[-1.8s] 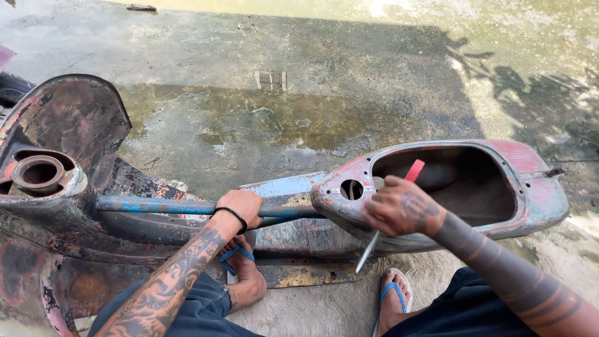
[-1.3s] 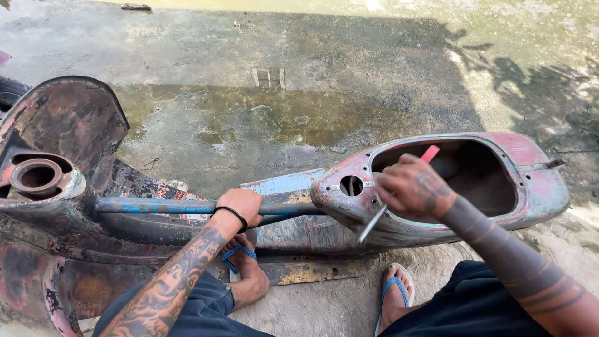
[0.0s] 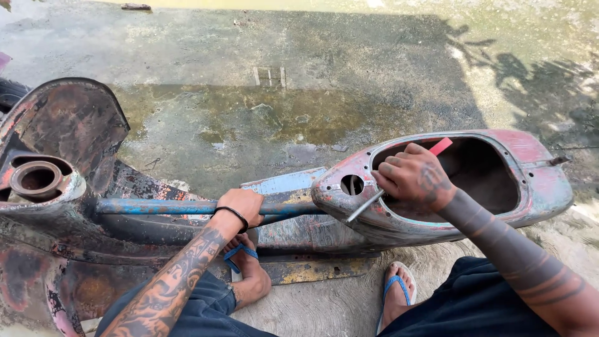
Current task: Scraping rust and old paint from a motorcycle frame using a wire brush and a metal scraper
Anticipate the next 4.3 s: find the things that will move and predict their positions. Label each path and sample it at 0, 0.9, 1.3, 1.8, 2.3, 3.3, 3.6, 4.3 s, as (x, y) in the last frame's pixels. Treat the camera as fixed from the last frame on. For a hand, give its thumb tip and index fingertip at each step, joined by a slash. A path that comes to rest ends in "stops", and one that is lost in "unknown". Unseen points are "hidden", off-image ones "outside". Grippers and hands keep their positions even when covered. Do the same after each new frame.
wire brush with red handle: (398, 182) (388, 183) (386, 183) (366, 200) (365, 190) (365, 171) (357, 176) (345, 197)
right hand: (372, 173)/(391, 178) (366, 174)/(382, 178) (364, 176)/(380, 179) (347, 194)/(362, 196) (343, 184)/(357, 187) (346, 163)/(360, 165) (338, 167)/(351, 169) (326, 196)/(341, 195)

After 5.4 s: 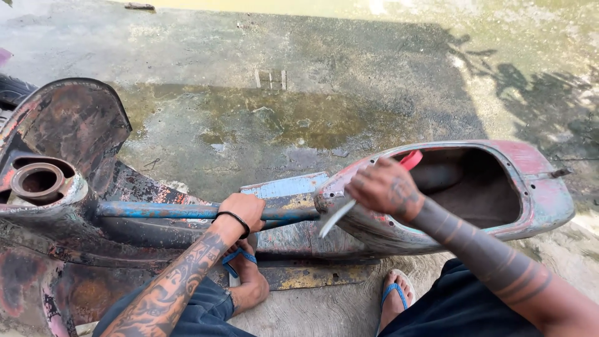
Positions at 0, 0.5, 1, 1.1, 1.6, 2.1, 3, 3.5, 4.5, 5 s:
wire brush with red handle: (364, 193) (359, 212) (360, 219) (371, 197) (384, 186) (388, 192) (385, 211) (382, 225) (404, 198) (395, 216)
right hand: (348, 188)/(361, 188) (341, 214)/(354, 211) (335, 221)/(349, 220) (352, 194)/(364, 194) (364, 178)/(381, 181) (367, 186)/(382, 188) (366, 208)/(381, 208) (355, 226)/(373, 227) (380, 191)/(400, 194) (372, 215)/(388, 213)

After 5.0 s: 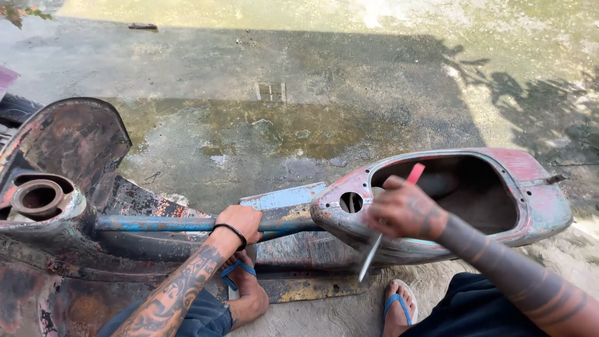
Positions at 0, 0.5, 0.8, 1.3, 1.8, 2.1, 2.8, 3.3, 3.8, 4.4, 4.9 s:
wire brush with red handle: (387, 223) (374, 232) (383, 210) (375, 220) (370, 229) (380, 209) (373, 204) (375, 190) (367, 197) (344, 233) (345, 230)
right hand: (365, 222)/(381, 221) (348, 233)/(368, 233) (362, 203)/(380, 204) (354, 218)/(370, 216) (343, 228)/(361, 228) (361, 201)/(376, 203) (355, 196)/(370, 200) (358, 178)/(372, 182) (348, 193)/(361, 192) (322, 232)/(335, 230) (323, 231)/(333, 230)

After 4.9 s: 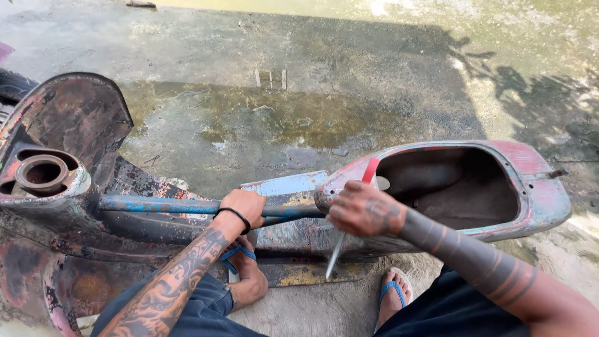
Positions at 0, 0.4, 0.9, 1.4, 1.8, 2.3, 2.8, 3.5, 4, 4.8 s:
wire brush with red handle: (350, 218) (352, 213) (352, 213) (351, 199) (346, 202) (351, 196) (364, 187) (364, 208) (366, 217) (382, 221)
right hand: (329, 219)/(338, 219) (327, 212)/(342, 213) (326, 214)/(338, 214) (335, 195)/(342, 193) (331, 200)/(338, 198) (336, 195)/(344, 193) (344, 183)/(354, 182) (343, 207)/(356, 206) (342, 221)/(354, 220) (361, 221)/(373, 219)

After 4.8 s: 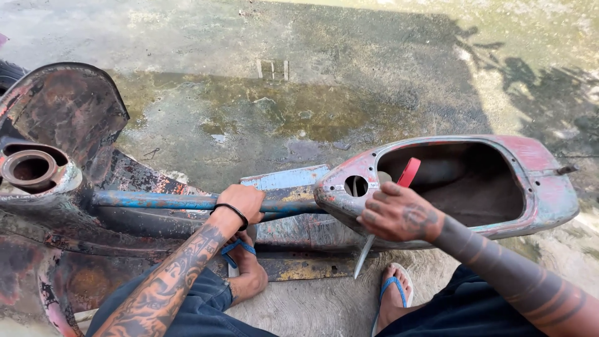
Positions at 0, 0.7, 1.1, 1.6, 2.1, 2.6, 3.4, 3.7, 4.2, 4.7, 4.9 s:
wire brush with red handle: (383, 218) (419, 194) (422, 191) (410, 204) (393, 212) (391, 194) (389, 192) (387, 188) (376, 187) (367, 167) (368, 160)
right hand: (362, 217)/(374, 215) (402, 193)/(416, 193) (398, 188)/(413, 189) (387, 203)/(400, 203) (368, 207)/(384, 208) (373, 182)/(387, 188) (369, 184)/(385, 188) (369, 178)/(385, 183) (358, 176)/(373, 181) (350, 154)/(366, 162) (352, 148)/(366, 157)

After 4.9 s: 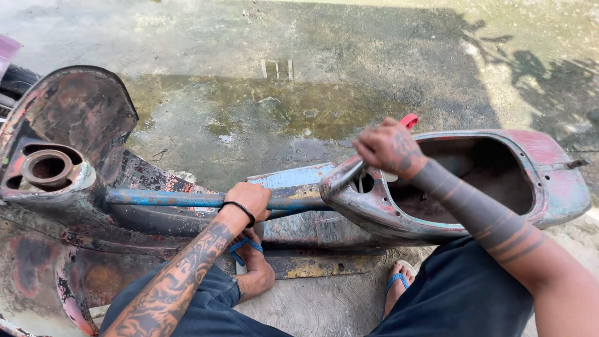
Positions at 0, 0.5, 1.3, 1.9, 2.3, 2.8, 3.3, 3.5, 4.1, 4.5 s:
wire brush with red handle: (372, 156) (356, 166) (392, 168) (420, 220) (424, 225) (389, 209) (382, 203) (392, 213) (379, 190) (371, 183)
left hand: (267, 212)/(260, 203) (266, 213)/(259, 202) (267, 208)/(258, 203) (266, 213)/(254, 207) (265, 216)/(254, 206) (269, 221)/(256, 213) (270, 220)/(266, 206) (267, 221)/(255, 215) (267, 219)/(256, 215) (265, 219)/(259, 211)
right hand: (355, 145)/(370, 153) (337, 155)/(354, 163) (372, 151)/(394, 166) (417, 235)/(405, 209) (414, 234)/(404, 195) (414, 238)/(390, 190) (405, 225)/(374, 180) (404, 227)/(393, 195) (378, 201)/(374, 175) (370, 193)/(367, 168)

